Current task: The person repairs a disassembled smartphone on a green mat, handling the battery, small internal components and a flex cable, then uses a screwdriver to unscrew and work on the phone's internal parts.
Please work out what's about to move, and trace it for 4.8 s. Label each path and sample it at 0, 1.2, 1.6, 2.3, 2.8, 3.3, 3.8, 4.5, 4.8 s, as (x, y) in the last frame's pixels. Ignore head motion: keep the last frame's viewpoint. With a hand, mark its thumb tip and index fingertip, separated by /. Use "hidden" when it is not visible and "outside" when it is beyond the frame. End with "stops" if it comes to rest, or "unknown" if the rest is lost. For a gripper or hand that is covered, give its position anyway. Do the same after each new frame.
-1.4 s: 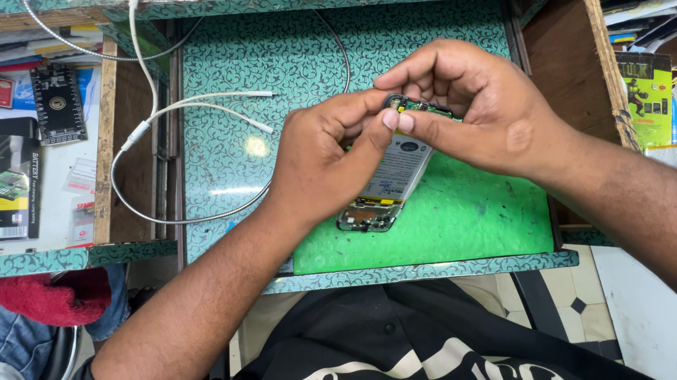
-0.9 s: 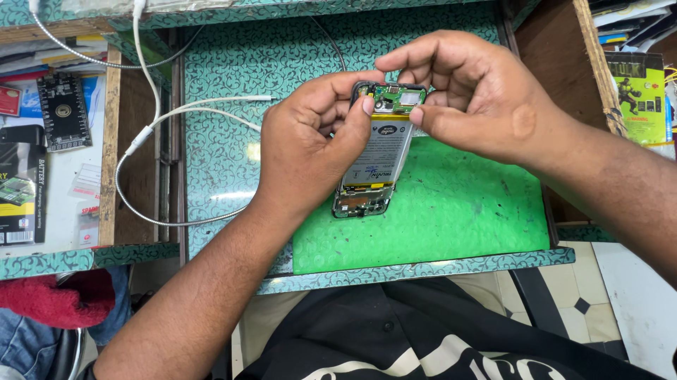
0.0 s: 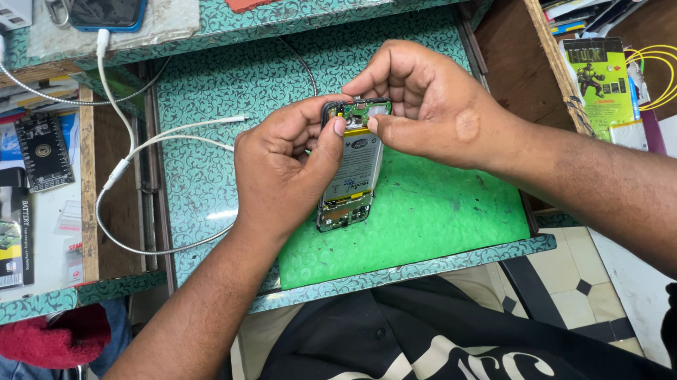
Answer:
opened smartphone with exposed battery: (354, 167) (356, 162) (353, 153) (350, 147) (350, 149) (351, 149) (354, 147) (377, 159) (392, 166)
left hand: (340, 125)/(343, 102) (341, 115)/(347, 97) (329, 104)/(338, 84) (336, 111)/(335, 81) (328, 107)/(337, 80) (320, 100)/(341, 77) (315, 95)/(340, 71) (345, 111)/(364, 73) (363, 120)/(380, 89)
right hand: (376, 125)/(355, 95) (372, 119)/(357, 90) (382, 102)/(355, 67) (382, 115)/(361, 92) (378, 105)/(380, 67) (368, 109)/(373, 98) (367, 108)/(382, 100) (358, 119)/(364, 114) (359, 119)/(372, 116)

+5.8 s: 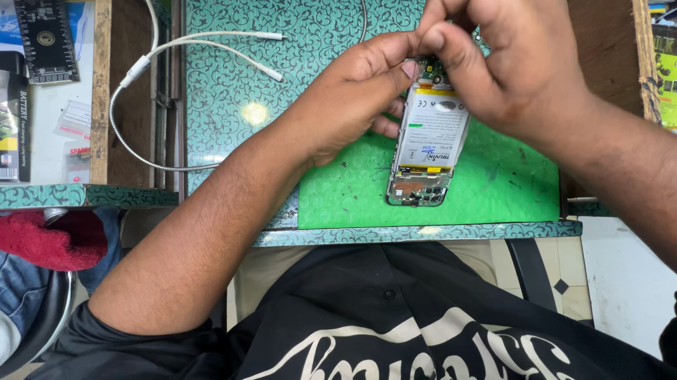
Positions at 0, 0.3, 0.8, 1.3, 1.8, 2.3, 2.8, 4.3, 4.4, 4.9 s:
opened smartphone with exposed battery: (429, 131) (428, 132) (428, 133) (429, 137) (423, 77) (451, 10) (450, 7) (411, 95) (412, 93) (405, 90)
left hand: (416, 71)/(445, 49) (402, 79)/(434, 37) (401, 113)/(440, 43) (404, 114)/(438, 42) (393, 53)/outside (385, 37)/(395, 4) (385, 53)/(390, 17) (390, 60)/(399, 25) (390, 58)/(399, 21) (383, 44)/(390, 31)
right hand: (439, 35)/(436, 40) (444, 41)/(446, 41) (446, 39)/(444, 37) (438, 36)/(436, 34) (428, 80)/(414, 31) (462, 7)/outside (459, 14)/outside (434, 39)/(438, 8) (438, 31)/(445, 10) (423, 66)/(430, 41)

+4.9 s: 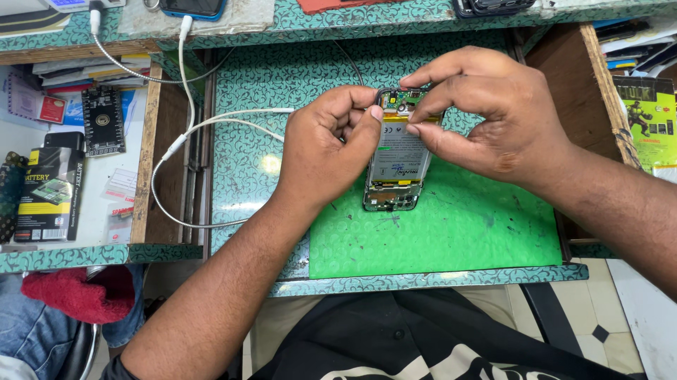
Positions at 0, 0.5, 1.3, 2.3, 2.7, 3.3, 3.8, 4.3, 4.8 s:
left hand: (379, 113)/(384, 102) (381, 115)/(380, 103) (391, 114)/(381, 102) (392, 114)/(376, 105) (400, 120)/(387, 109) stops
right hand: (413, 130)/(417, 112) (428, 125)/(426, 112) (425, 107)/(429, 99) (421, 112)/(428, 103) (418, 119)/(423, 110) (423, 110)/(429, 86) (423, 106)/(424, 90) stops

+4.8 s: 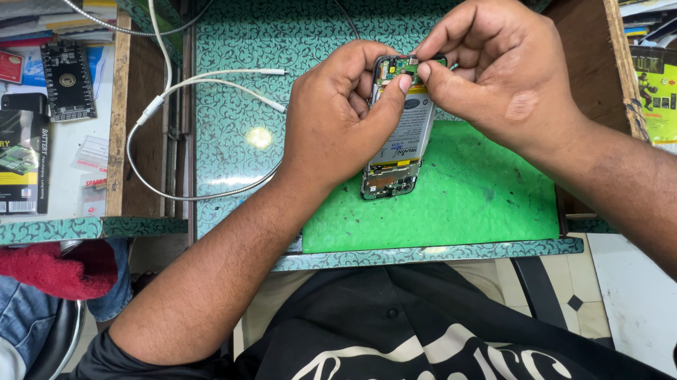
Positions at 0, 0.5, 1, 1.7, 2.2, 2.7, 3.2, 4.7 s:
left hand: (405, 84)/(394, 67) (402, 85)/(392, 67) (371, 75)/(386, 64) (385, 83)/(392, 64) (390, 95)/(405, 55) (392, 98)/(400, 70) (397, 90)/(402, 68) (394, 104)/(404, 55)
right hand: (424, 68)/(429, 52) (425, 69)/(431, 50) (426, 81)/(420, 49) (424, 84)/(417, 49) (426, 86)/(423, 53) (422, 92)/(421, 56) (423, 94)/(424, 58) (427, 100)/(414, 57)

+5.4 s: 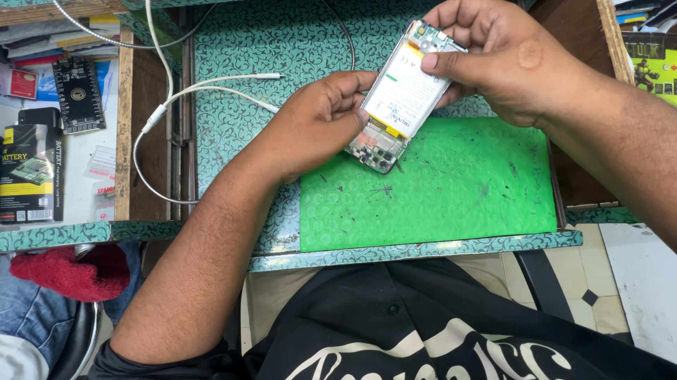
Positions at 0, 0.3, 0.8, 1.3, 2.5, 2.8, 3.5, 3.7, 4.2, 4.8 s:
opened smartphone with exposed battery: (405, 97) (408, 84) (407, 81) (393, 81) (373, 87) (370, 95) (375, 73) (370, 70) (371, 67) (363, 75)
left hand: (366, 114)/(385, 79) (362, 111)/(381, 68) (362, 107)/(384, 69) (353, 80)/(356, 24) (342, 70)/(347, 22) (339, 76)/(349, 25) (338, 70)/(334, 13) (340, 62)/outside (328, 51)/(323, 32) (332, 56)/(321, 40)
right hand: (428, 63)/(422, 34) (432, 51)/(429, 24) (430, 51)/(427, 24) (429, 70)/(413, 30) (405, 109)/(397, 84) (396, 121)/(389, 96) (406, 97)/(393, 75) (424, 93)/(392, 56) (424, 103)/(392, 44) (423, 84)/(386, 51)

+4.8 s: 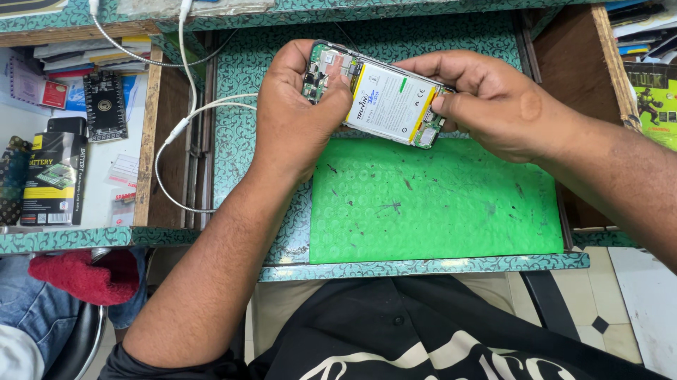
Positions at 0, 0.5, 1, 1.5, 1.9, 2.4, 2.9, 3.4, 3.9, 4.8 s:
opened smartphone with exposed battery: (376, 96) (379, 110) (392, 164) (393, 186) stops
small black phone speaker module: hidden hidden (416, 96) (416, 96) (417, 95) (420, 94) (411, 112) (428, 91) hidden hidden
left hand: (347, 77)/(337, 63) (355, 79)/(353, 68) (355, 89)/(345, 97) (330, 95)/(325, 91) (345, 108)/(346, 101) (358, 118)/(356, 107) (394, 126)/(399, 93) (410, 139)/(409, 106) (417, 233)/(436, 204) (427, 220)/(442, 194)
right hand: (433, 106)/(397, 74) (430, 117)/(391, 87) (419, 202)/(392, 130) (426, 203)/(399, 157) (436, 101)/(431, 83) (434, 103)/(439, 93) (433, 109)/(425, 105) (439, 73)/(431, 74) unknown

